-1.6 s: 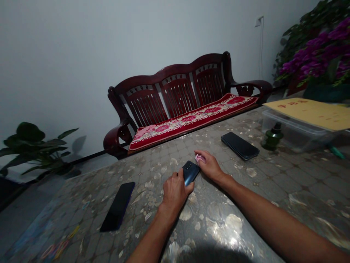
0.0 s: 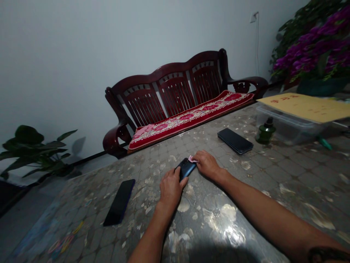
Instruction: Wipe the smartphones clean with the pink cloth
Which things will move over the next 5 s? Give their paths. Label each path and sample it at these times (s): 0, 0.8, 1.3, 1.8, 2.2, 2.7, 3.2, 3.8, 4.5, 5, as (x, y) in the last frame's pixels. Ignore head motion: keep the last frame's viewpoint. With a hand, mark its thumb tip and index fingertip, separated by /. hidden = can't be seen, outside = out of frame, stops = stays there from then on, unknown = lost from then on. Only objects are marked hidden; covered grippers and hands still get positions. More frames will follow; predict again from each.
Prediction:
dark blue smartphone: (182, 172) (179, 174) (177, 171) (178, 171) (176, 172) (174, 173) (173, 173) stops
pink cloth: (192, 159) (185, 164) (188, 159) (186, 161) (186, 161) (185, 162) (184, 163) stops
left hand: (184, 178)/(180, 169) (179, 183)/(182, 167) (176, 179)/(180, 167) (177, 180)/(181, 169) (176, 181)/(181, 168) (182, 175)/(178, 164) (180, 175)/(177, 164) (180, 173)/(177, 163) (180, 174)/(178, 164) (177, 177)/(178, 165)
right hand: (196, 160)/(191, 161) (189, 166)/(185, 169) (193, 160)/(185, 160) (189, 163)/(185, 165) (191, 163)/(187, 164) (191, 165)/(186, 167) (190, 166)/(183, 166) (187, 165)/(182, 168) (187, 165)/(180, 166) (187, 167)/(179, 167)

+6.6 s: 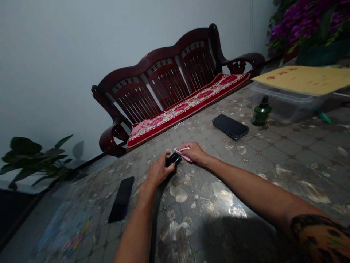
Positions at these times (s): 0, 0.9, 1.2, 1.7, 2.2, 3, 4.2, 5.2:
dark blue smartphone: (167, 164) (169, 167) (168, 167) (167, 171) (167, 172) (166, 173) (167, 172) (168, 171)
pink cloth: (183, 153) (183, 153) (179, 155) (171, 166) (169, 169) (169, 166) (162, 168) (163, 173)
left hand: (172, 164)/(170, 154) (175, 167)/(173, 156) (176, 167)/(173, 155) (166, 183)/(163, 169) (167, 184)/(162, 169) (162, 189)/(160, 169) stops
right hand: (178, 152)/(176, 152) (177, 154)/(176, 154) (181, 157)/(175, 158) (175, 168)/(173, 169) (173, 172)/(170, 172) (172, 169)/(170, 171) (165, 172)/(164, 173) (167, 176)/(165, 177)

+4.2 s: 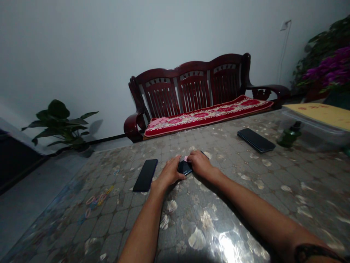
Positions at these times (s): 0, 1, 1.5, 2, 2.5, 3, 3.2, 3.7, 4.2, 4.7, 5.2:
pink cloth: (186, 159) (188, 163) (186, 166) (180, 162) (184, 166) (193, 161) (191, 164) (181, 164) (181, 164) (184, 166) (200, 160)
right hand: (190, 162)/(187, 164) (192, 166)/(188, 167) (192, 169)/(188, 170) (182, 171)/(179, 169) (190, 169)/(186, 170) (197, 164)/(194, 165) (196, 165)/(193, 167) (185, 168)/(181, 167) (185, 169)/(183, 169) (190, 169)/(186, 170) (204, 159)/(201, 162)

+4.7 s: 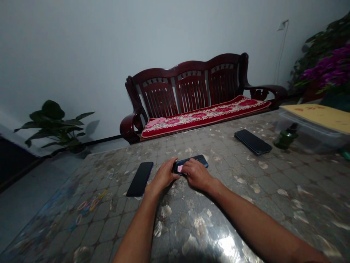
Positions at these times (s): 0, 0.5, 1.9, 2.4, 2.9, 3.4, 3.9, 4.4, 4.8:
pink cloth: (180, 169) (196, 162) (182, 166) (198, 154) (202, 153) (197, 156) (180, 164) (189, 168) (196, 164)
right hand: (186, 172)/(182, 173) (200, 162)/(198, 164) (188, 170)/(183, 172) (205, 157)/(198, 155) (207, 158)/(203, 159) (203, 161)/(197, 160) (184, 168)/(181, 171) (197, 168)/(191, 173) (203, 164)/(198, 168)

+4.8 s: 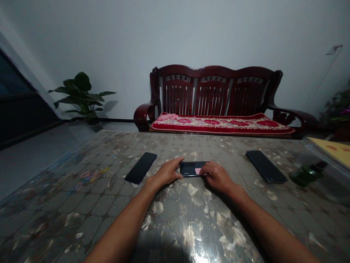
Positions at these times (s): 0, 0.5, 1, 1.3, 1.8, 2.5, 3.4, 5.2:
dark blue smartphone: (195, 169) (196, 169) (197, 168) (199, 168) (201, 167) (202, 168) (201, 167) (211, 159)
pink cloth: (199, 171) (201, 170) (199, 170) (212, 160) (215, 161) (219, 163) (219, 164) (227, 169)
left hand: (180, 178)/(184, 158) (181, 178)/(184, 160) (185, 181)/(188, 162) (186, 180)/(187, 164) (190, 179)/(189, 162) (193, 183)/(188, 167) (196, 178)/(191, 166) (203, 166)/(205, 166)
right hand: (206, 173)/(200, 176) (209, 174)/(203, 175) (206, 175)/(199, 175) (219, 166)/(211, 164) (218, 168)/(211, 159) (221, 168)/(215, 159) (219, 165)/(215, 159) (210, 162)/(209, 158)

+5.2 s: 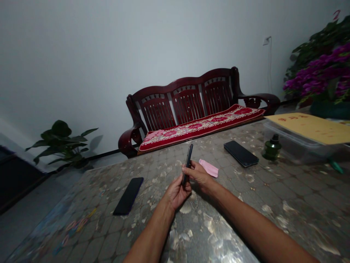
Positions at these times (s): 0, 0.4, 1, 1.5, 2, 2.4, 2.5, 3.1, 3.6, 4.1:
dark blue smartphone: (187, 165) (187, 166) (206, 146) (238, 145) (238, 148) stops
right hand: (181, 169)/(184, 165) (181, 174)/(184, 163) (207, 158)/(213, 139) (236, 154)/(241, 138) (237, 156)/(242, 144) (237, 156)/(242, 146) stops

